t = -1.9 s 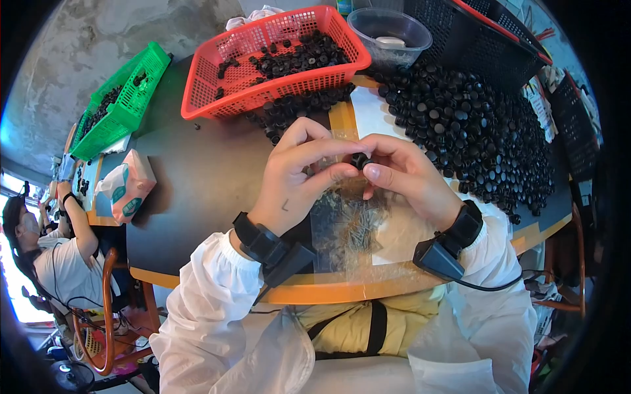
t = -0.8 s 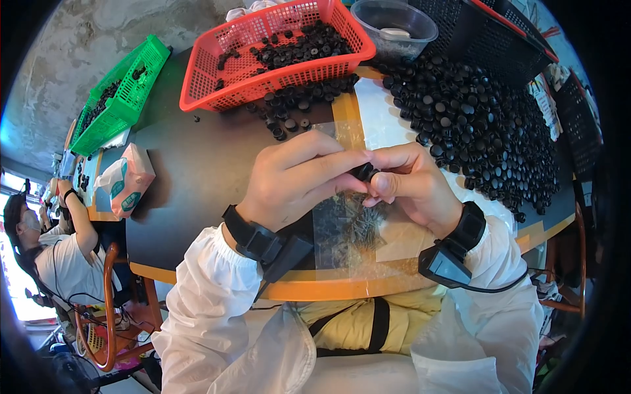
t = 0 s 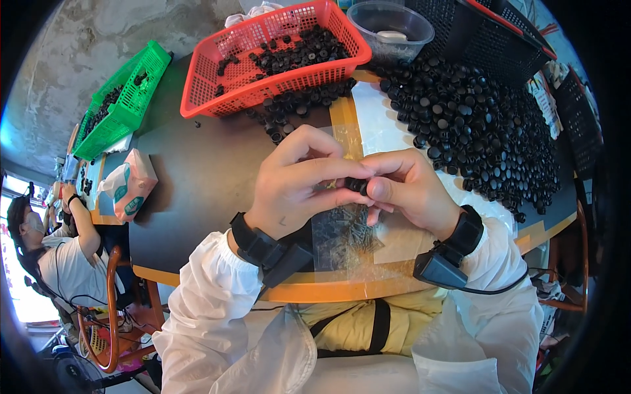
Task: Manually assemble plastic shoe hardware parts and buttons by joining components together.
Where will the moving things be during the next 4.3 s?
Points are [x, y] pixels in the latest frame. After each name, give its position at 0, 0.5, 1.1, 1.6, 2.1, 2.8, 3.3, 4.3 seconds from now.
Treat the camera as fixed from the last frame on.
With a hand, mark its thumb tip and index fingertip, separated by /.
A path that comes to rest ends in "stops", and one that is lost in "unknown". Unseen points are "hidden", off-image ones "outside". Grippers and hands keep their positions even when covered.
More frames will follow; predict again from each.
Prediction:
black plastic button assembly: [357, 185] [359, 185] [371, 187] [362, 205] [374, 201] [378, 153] hidden hidden
left hand: [356, 199]/[365, 170] [359, 206]/[367, 165] [362, 202]/[372, 169] [376, 224]/[371, 189] [371, 199]/[379, 181] [368, 188]/[360, 129] [259, 108]/[282, 101] [364, 184]/[361, 175]
right hand: [364, 184]/[340, 178] [367, 189]/[341, 178] [374, 175]/[350, 183] [365, 211]/[346, 209] [380, 196]/[350, 203] [377, 166]/[370, 150] [503, 67]/[506, 64] [361, 101]/[359, 91]

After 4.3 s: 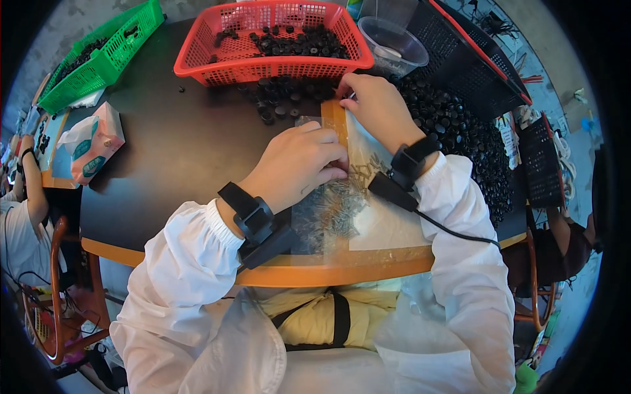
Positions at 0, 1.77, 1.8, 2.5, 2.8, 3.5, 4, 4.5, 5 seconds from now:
small black plastic cap: [349, 96] [349, 147] [350, 145] [352, 138] [354, 138] [350, 145] [347, 153] [349, 155] [348, 164]
round black plastic button housing: hidden hidden hidden hidden [251, 96] [335, 143] [338, 153] [339, 154] [343, 158]
left hand: [340, 176]/[338, 167] [332, 157]/[345, 133] [333, 156]/[345, 128] [265, 97]/[254, 83] [261, 97]/[254, 84] [328, 158]/[341, 131] [327, 166]/[339, 139] [331, 167]/[338, 122] [330, 169]/[343, 122]
right hand: [346, 102]/[346, 92] [354, 150]/[344, 139] [355, 149]/[346, 137] [357, 141]/[346, 131] [360, 141]/[350, 132] [347, 156]/[351, 138] [344, 165]/[347, 145] [346, 166]/[352, 150] [345, 170]/[346, 142]

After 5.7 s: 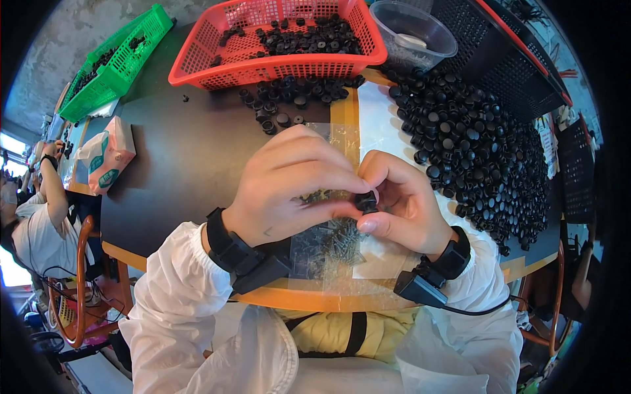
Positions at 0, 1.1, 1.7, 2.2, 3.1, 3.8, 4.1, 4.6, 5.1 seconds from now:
small black plastic cap: [369, 207] [369, 205] [374, 218] [382, 230] hidden hidden hidden hidden hidden
round black plastic button housing: [365, 200] [369, 195] [375, 210] [383, 224] hidden hidden hidden hidden hidden
small black plastic cap: hidden hidden hidden hidden hidden [357, 96] [383, 127] [392, 163] [374, 170]
left hand: [353, 217]/[357, 185] [351, 254]/[359, 140] [385, 250]/[395, 147] [392, 265]/[420, 165] [256, 96]/[260, 82] [343, 190]/[351, 187] [344, 196]/[350, 187] [342, 166]/[348, 150] [345, 165]/[354, 150]
right hand: [351, 228]/[367, 199] [356, 224]/[362, 190] [359, 234]/[373, 203] [366, 239]/[374, 215] [449, 75]/[450, 68] [361, 108]/[355, 88] [391, 130]/[373, 123] [402, 152]/[380, 150] [375, 174]/[375, 146]

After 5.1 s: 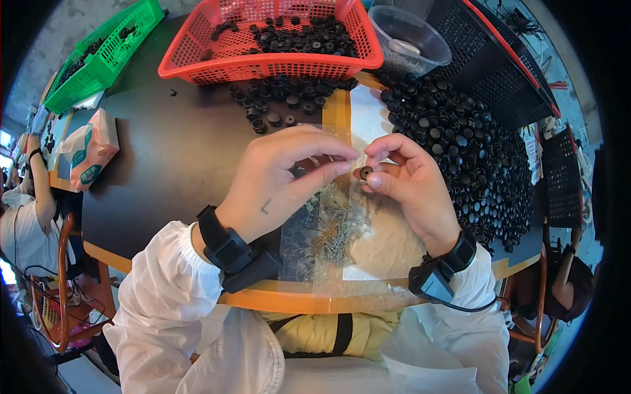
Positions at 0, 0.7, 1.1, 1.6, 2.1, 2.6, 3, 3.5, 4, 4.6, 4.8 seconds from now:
small black plastic cap: [366, 172] [374, 169] [375, 172] [367, 175] [361, 170] [381, 147] [367, 159] [359, 169] [357, 174] [360, 187] [358, 202]
round black plastic button housing: hidden hidden hidden hidden hidden hidden [330, 139] [342, 167] [345, 174] [352, 181] [355, 198]
tiny metal pin: [355, 163] [361, 172] [362, 180] [354, 177] hidden hidden hidden hidden hidden hidden hidden
left hand: [339, 167]/[348, 152] [350, 181]/[347, 145] [353, 187]/[353, 142] [350, 188]/[354, 139] [346, 183]/[351, 135] [272, 129]/[267, 111] [321, 158]/[322, 132] [327, 180]/[332, 157] [327, 186]/[338, 167] [331, 192]/[346, 171] [338, 206]/[351, 187]
right hand: [367, 176]/[368, 149] [371, 178]/[379, 149] [374, 179]/[384, 152] [371, 188]/[372, 164] [364, 185]/[359, 158] [394, 149]/[378, 142] [374, 165]/[372, 145] [362, 184]/[365, 161] [356, 189]/[363, 166] [355, 192]/[366, 163] [348, 216]/[353, 200]

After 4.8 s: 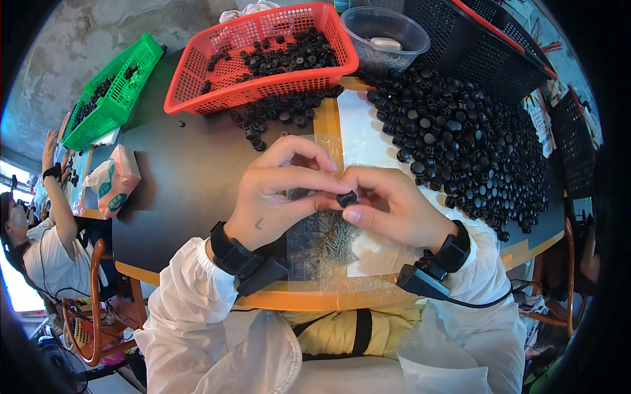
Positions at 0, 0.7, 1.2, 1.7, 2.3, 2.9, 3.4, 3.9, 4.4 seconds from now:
small black plastic cap: [350, 202] [365, 232] [401, 146] hidden hidden hidden hidden hidden hidden
round black plastic button housing: [346, 198] [367, 224] [400, 144] hidden hidden hidden hidden hidden hidden
small black plastic cap: hidden hidden hidden hidden hidden [358, 138] [359, 157] hidden hidden
tiny metal pin: hidden hidden hidden hidden hidden hidden hidden [339, 164] [321, 145]
left hand: [333, 207]/[340, 188] [357, 264]/[352, 204] [336, 201]/[330, 173] [325, 168]/[325, 160] [324, 171]/[322, 165] [338, 192]/[343, 184] [323, 168]/[326, 153] [326, 170]/[322, 158] [314, 152]/[312, 143]
right hand: [340, 216]/[345, 201] [356, 243]/[367, 224] [397, 162]/[407, 143] [507, 106]/[510, 94] [336, 114]/[326, 99] [366, 147]/[358, 121] [366, 162]/[353, 145] [364, 158]/[348, 157] [394, 149]/[385, 124]

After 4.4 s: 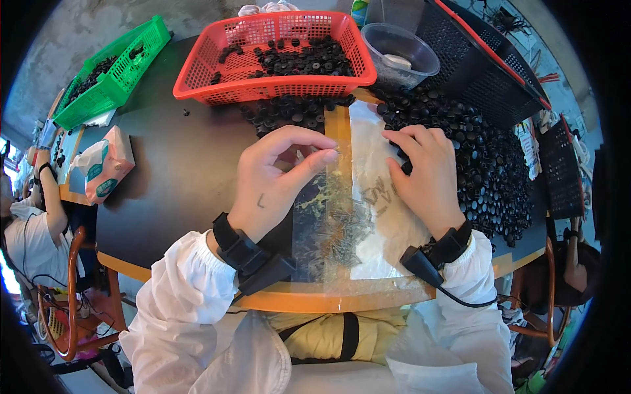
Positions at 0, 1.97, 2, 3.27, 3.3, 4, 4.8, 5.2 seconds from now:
small black plastic cap: hidden [362, 197] [363, 197] [369, 178] [370, 178] [356, 187] stops
round black plastic button housing: hidden hidden hidden [261, 135] [265, 132] [344, 187] stops
tiny metal pin: [338, 149] [358, 202] [358, 202] hidden hidden hidden hidden hidden
left hand: [330, 155]/[329, 146] [345, 205]/[352, 194] [346, 206]/[352, 195] [265, 140]/[253, 134] [265, 140]/[254, 133] [336, 197]/[339, 174] [330, 201]/[335, 177] [328, 199]/[335, 176]
right hand: [398, 160]/[392, 137] [355, 215]/[362, 189] [355, 214]/[362, 188] [373, 189]/[371, 172] [373, 189]/[371, 172] [357, 200]/[356, 179] stops

